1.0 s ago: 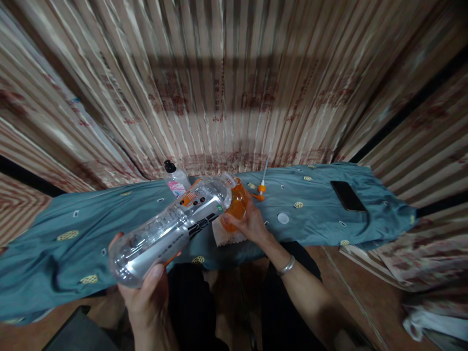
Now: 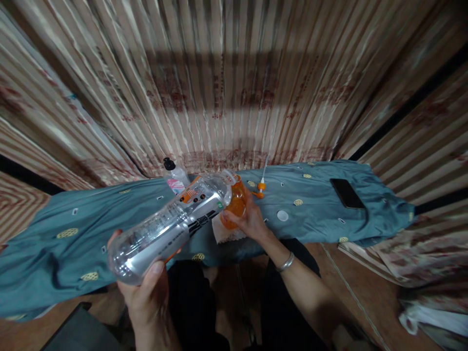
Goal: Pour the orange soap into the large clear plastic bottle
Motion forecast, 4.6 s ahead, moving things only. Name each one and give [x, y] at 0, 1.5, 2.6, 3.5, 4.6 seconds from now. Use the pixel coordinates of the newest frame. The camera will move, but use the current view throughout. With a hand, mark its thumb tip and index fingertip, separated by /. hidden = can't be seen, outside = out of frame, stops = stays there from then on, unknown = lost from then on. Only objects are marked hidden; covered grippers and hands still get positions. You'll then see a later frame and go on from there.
left hand: [167, 255]/[121, 233] [169, 256]/[120, 232] [163, 256]/[119, 233] [160, 248]/[128, 227] [164, 246]/[136, 221]

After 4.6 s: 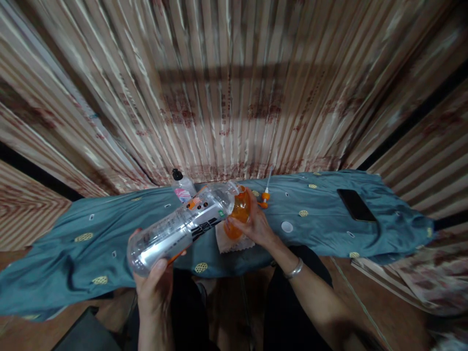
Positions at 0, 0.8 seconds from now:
left hand: [170, 252]/[147, 228] [171, 263]/[135, 242]

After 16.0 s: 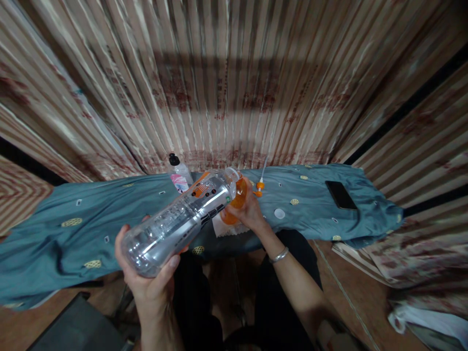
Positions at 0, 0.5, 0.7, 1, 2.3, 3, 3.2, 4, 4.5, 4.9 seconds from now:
left hand: [181, 253]/[125, 228] [182, 252]/[127, 226] [182, 252]/[126, 228] [183, 254]/[126, 229] [180, 254]/[123, 231] [180, 254]/[123, 231] [181, 254]/[124, 230] [180, 252]/[121, 231] [178, 250]/[126, 238] [174, 250]/[124, 244]

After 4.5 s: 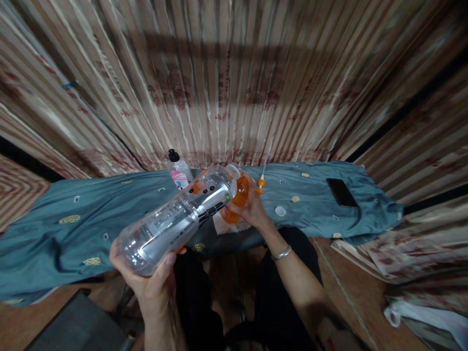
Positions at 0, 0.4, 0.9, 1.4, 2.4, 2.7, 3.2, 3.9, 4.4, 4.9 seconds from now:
left hand: [179, 248]/[125, 236] [174, 248]/[123, 242] [174, 249]/[124, 240] [171, 251]/[122, 241] [168, 247]/[131, 237] [171, 250]/[130, 240] [170, 250]/[131, 241] [164, 244]/[131, 232] [163, 243]/[131, 232] [167, 246]/[138, 231]

